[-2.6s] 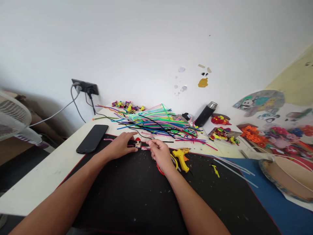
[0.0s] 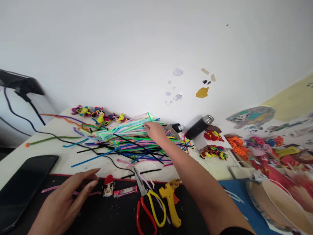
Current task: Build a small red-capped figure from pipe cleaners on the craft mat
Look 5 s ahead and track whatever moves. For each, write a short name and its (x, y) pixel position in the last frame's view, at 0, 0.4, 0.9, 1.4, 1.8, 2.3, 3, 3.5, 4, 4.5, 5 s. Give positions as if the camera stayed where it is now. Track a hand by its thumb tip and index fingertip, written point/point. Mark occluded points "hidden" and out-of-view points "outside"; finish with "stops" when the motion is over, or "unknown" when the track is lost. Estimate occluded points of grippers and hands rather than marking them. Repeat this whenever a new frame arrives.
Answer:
yellow pipe cleaner: hidden hidden hidden hidden hidden hidden hidden hidden hidden (157, 104) (108, 198)
left hand: (96, 182)/(99, 172) (99, 184)/(103, 174) (103, 187)/(107, 177) (104, 189)/(108, 177) (103, 189)/(109, 179) (105, 193)/(110, 182) (107, 194)/(112, 183) (105, 193)/(109, 182) (104, 190)/(109, 179) (103, 185)/(105, 175) (86, 187)/(103, 178)
right hand: (145, 126)/(144, 126) (146, 126)/(144, 125) (146, 126)/(145, 127) (144, 127)/(145, 128) (144, 124)/(144, 125) (146, 126)/(145, 126) (143, 126)/(144, 130) (143, 128)/(144, 129) (154, 123)/(154, 124) (155, 119)/(151, 121) (117, 219)/(124, 222)

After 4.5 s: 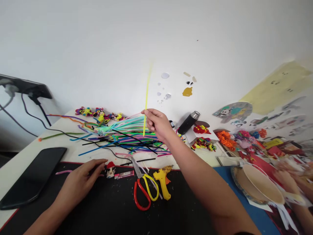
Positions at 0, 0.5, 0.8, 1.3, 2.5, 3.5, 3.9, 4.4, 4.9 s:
small red-capped figure: (111, 170) (111, 170) (111, 170) (111, 170) (111, 168) (110, 169) (102, 162) (90, 156) (100, 162)
yellow pipe cleaner: (147, 99) (110, 170) (124, 188) (133, 184) (133, 183) (125, 183) (124, 193) (124, 198) (132, 205)
left hand: (106, 166)/(107, 162) (94, 162)/(106, 161) (112, 177)/(110, 189) (108, 167)/(105, 167) (114, 174)/(115, 157) (113, 179)/(118, 158) (107, 169)/(108, 151) (91, 161)/(96, 149) (102, 168)/(106, 154)
right hand: (145, 111)/(143, 113) (118, 182)/(123, 188) (125, 192)/(131, 200) (130, 184)/(135, 192) (131, 180)/(133, 190) (126, 185)/(125, 192) (125, 197)/(126, 205) (124, 201)/(126, 208) (118, 199)/(120, 203)

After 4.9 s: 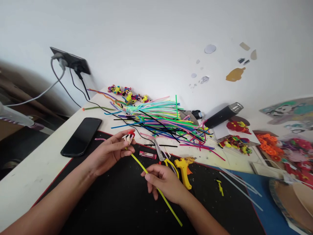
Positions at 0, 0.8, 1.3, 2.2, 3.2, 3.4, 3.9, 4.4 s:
small red-capped figure: (129, 138) (133, 143) (139, 147) (142, 153) (143, 155) (142, 155) stops
yellow pipe cleaner: (155, 183) (163, 185) (168, 176) (165, 175) stops
left hand: (131, 144)/(134, 132) (138, 152)/(139, 133) (140, 150)/(143, 137) (141, 150)/(147, 145) (140, 148)/(147, 147) (140, 148)/(147, 146) (140, 148)/(145, 148) (140, 149)/(144, 148)
right hand: (144, 175)/(143, 178) (150, 162)/(144, 170) (152, 157)/(149, 166) (151, 160)/(149, 168) stops

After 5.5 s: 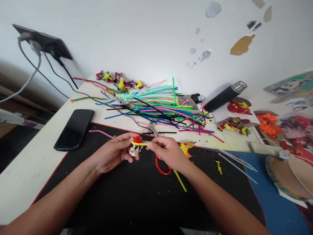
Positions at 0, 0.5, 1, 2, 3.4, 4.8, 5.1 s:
yellow pipe cleaner: (165, 155) (165, 160) (163, 162) (162, 164) (163, 164) (165, 167) (164, 169)
right hand: (147, 143)/(148, 150) (145, 146)/(148, 152) (144, 148)/(144, 150) (143, 148)/(141, 147) (145, 145)/(144, 147) (149, 142)/(148, 149) (146, 143)/(145, 150)

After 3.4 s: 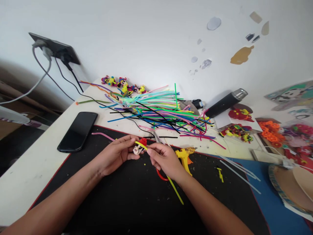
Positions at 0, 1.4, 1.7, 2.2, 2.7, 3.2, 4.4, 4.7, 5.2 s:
small red-capped figure: (140, 147) hidden hidden hidden hidden hidden (135, 151) (141, 150) (146, 157)
yellow pipe cleaner: (163, 170) (166, 172) (165, 174) (160, 172) (163, 175) (163, 174) (154, 179) (160, 179) (168, 183)
left hand: (138, 141)/(140, 140) (141, 145)/(143, 139) (141, 147)/(143, 145) (142, 144)/(142, 151) (144, 148)/(142, 154) (144, 143)/(146, 143) unknown
right hand: (147, 149)/(145, 151) (150, 146)/(149, 153) (147, 147)/(146, 154) (144, 147)/(143, 155) (148, 148)/(146, 156) (149, 147)/(146, 155) (135, 154)/(139, 156) (144, 152)/(144, 155) (150, 158)/(150, 162)

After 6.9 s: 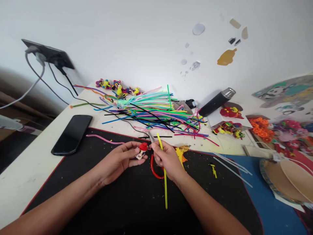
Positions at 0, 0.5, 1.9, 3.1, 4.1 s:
small red-capped figure: (142, 151) (143, 155) stops
yellow pipe cleaner: (164, 170) (163, 171) (160, 177) (165, 177) (162, 171)
left hand: (142, 150)/(143, 147) (144, 154)/(145, 149) (144, 154)/(147, 150) (143, 156)/(146, 149) (143, 158)/(145, 150)
right hand: (152, 143)/(153, 148) (148, 145)/(150, 150) (143, 168)/(142, 176) (145, 165)/(144, 175) (147, 163)/(149, 172)

